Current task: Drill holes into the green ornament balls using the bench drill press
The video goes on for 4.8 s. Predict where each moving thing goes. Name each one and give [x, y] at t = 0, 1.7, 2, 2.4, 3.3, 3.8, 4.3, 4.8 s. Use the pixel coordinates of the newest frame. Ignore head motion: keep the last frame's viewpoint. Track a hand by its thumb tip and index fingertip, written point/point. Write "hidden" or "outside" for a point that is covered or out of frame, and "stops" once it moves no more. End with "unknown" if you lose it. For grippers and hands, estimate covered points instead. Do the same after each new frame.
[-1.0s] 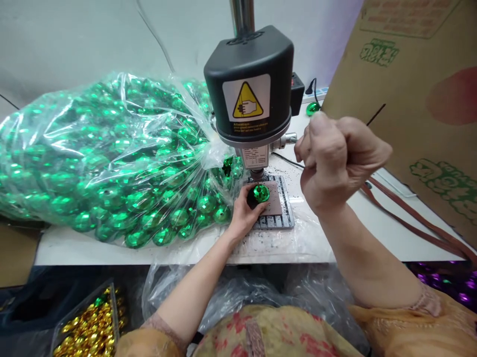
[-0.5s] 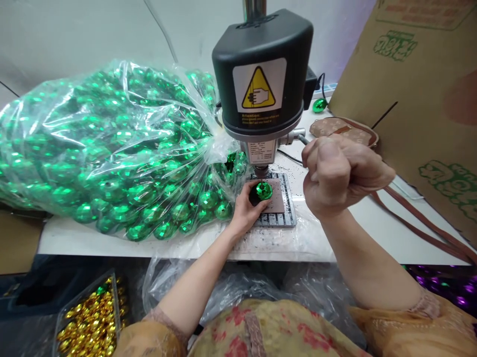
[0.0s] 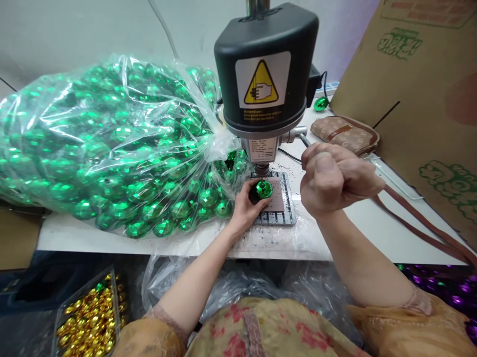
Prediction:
drill press feed lever with red grip: [308, 145] [323, 126] [325, 126] [323, 127] [324, 126] [323, 128] [314, 141] [309, 140]
green ornament ball: hidden hidden [247, 179] [254, 183] [260, 187] [263, 190] stops
left hand: [271, 197]/[261, 180] [240, 157]/[242, 150] [242, 177]/[247, 171] [254, 185]/[249, 173] [267, 195]/[257, 178] stops
right hand: [316, 162]/[330, 188] [347, 61]/[348, 130] [350, 58]/[349, 129] [347, 63]/[349, 130] [350, 68]/[348, 130] [344, 70]/[351, 133] [335, 123]/[335, 167] [322, 144]/[335, 180]

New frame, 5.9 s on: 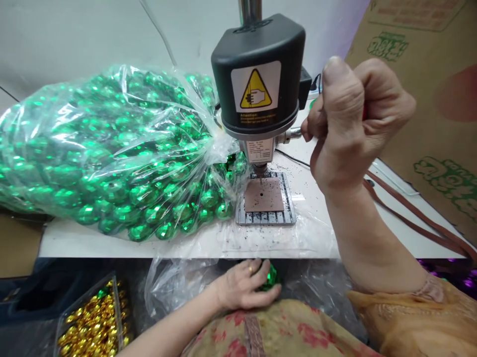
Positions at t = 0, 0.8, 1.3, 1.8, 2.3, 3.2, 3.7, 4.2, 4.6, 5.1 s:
drill press feed lever with red grip: [313, 126] [312, 125] [314, 124] [316, 125] [316, 127] [318, 125] [318, 124] [316, 127] [312, 138] [304, 140]
green ornament ball: hidden hidden [241, 174] [251, 193] [249, 196] [252, 184] [259, 187] [262, 189] stops
right hand: [330, 59]/[343, 121] [336, 63]/[335, 129] [333, 66]/[336, 128] [334, 66]/[337, 127] [338, 67]/[337, 129] [339, 71]/[336, 130] [339, 70]/[336, 128] [337, 70]/[336, 129] [327, 105]/[333, 156] [318, 135]/[324, 173]

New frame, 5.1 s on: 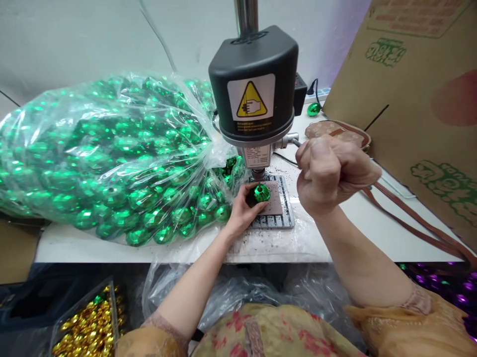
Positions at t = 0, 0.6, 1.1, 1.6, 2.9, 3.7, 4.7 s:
drill press feed lever with red grip: [301, 147] [300, 149] [306, 138] [302, 119] stops
green ornament ball: hidden hidden hidden hidden hidden [247, 198] [255, 188]
left hand: [268, 202]/[258, 184] [268, 202]/[258, 185] [269, 201]/[257, 185] [268, 199]/[254, 187] [240, 171]/[241, 159] [241, 191]/[247, 190] [255, 190]/[249, 180]
right hand: [314, 142]/[322, 178] [307, 161]/[324, 190] [315, 95]/[325, 152] [312, 18]/[325, 61] [315, 11]/[318, 69] outside/[319, 61] [314, 4]/[320, 60]

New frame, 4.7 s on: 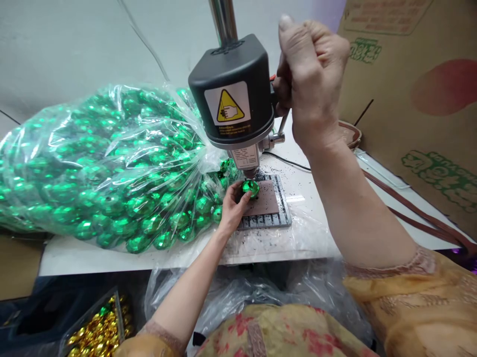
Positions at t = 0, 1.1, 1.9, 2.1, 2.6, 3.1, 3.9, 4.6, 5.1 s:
drill press feed lever with red grip: [285, 117] [286, 145] [282, 149] [282, 150] [284, 140] [285, 136] [288, 132] stops
green ornament ball: [250, 188] [257, 193] [257, 193] [257, 193] [257, 193] [265, 280] hidden hidden hidden
green ornament ball: hidden hidden hidden hidden hidden hidden hidden [237, 195] [245, 203]
left hand: [250, 191]/[244, 181] [263, 200]/[254, 185] [264, 200]/[254, 184] [264, 200]/[254, 184] [263, 199]/[252, 184] [270, 291]/[276, 283] unknown
right hand: [280, 15]/[290, 65] [287, 117]/[308, 160] [289, 154]/[310, 181] [289, 162]/[310, 184] [288, 103]/[307, 153] [291, 79]/[311, 130] [288, 80]/[306, 132] [291, 79]/[307, 129] [294, 81]/[303, 127]

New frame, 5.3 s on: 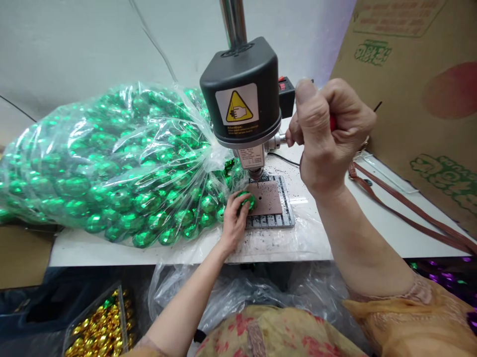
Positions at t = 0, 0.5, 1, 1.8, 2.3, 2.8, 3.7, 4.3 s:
drill press feed lever with red grip: [297, 132] [298, 132] [297, 132] [295, 142] [291, 148] [288, 150] [291, 133] [292, 132]
green ornament ball: [248, 201] [253, 188] [257, 188] [261, 193] [262, 194] [262, 194] [265, 281] hidden
left hand: [248, 203]/[251, 194] [255, 191]/[248, 178] [259, 194]/[251, 176] [268, 202]/[257, 184] [268, 202]/[258, 184] [268, 203]/[259, 185] [274, 300]/[272, 275] [240, 172]/[240, 165]
right hand: [305, 83]/[310, 128] [303, 82]/[313, 132] [302, 82]/[314, 128] [301, 108]/[314, 154] [300, 141]/[312, 175] [295, 161]/[316, 185] [302, 74]/[320, 124] [301, 76]/[315, 129]

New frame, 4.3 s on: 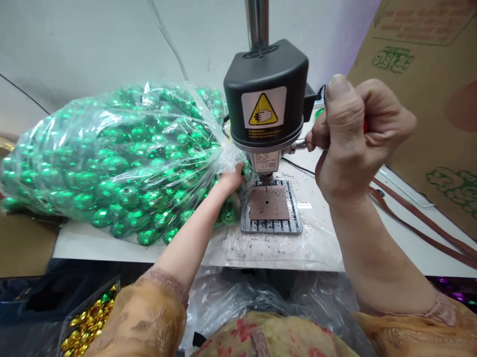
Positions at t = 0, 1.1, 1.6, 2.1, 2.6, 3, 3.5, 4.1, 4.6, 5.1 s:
drill press feed lever with red grip: [317, 137] [322, 136] [324, 137] [323, 137] [320, 149] [314, 152] [309, 154] [312, 155] [319, 140] [319, 140]
green ornament ball: hidden [253, 195] [260, 192] [270, 198] [268, 196] [269, 197] [269, 197] [269, 197] [280, 286] hidden
left hand: [247, 173]/[248, 167] [251, 190]/[248, 182] [268, 193]/[256, 186] [274, 206]/[265, 189] [273, 205]/[265, 187] [274, 206]/[266, 188] [274, 206]/[266, 188] [274, 205]/[266, 188] [283, 299]/[287, 281] [237, 187]/[245, 180]
right hand: [336, 79]/[342, 135] [338, 76]/[342, 132] [338, 75]/[339, 130] [336, 75]/[342, 129] [330, 119]/[339, 165] [328, 146]/[335, 180] [321, 163]/[333, 191] [326, 144]/[334, 181] [335, 80]/[347, 135] [334, 79]/[342, 135]

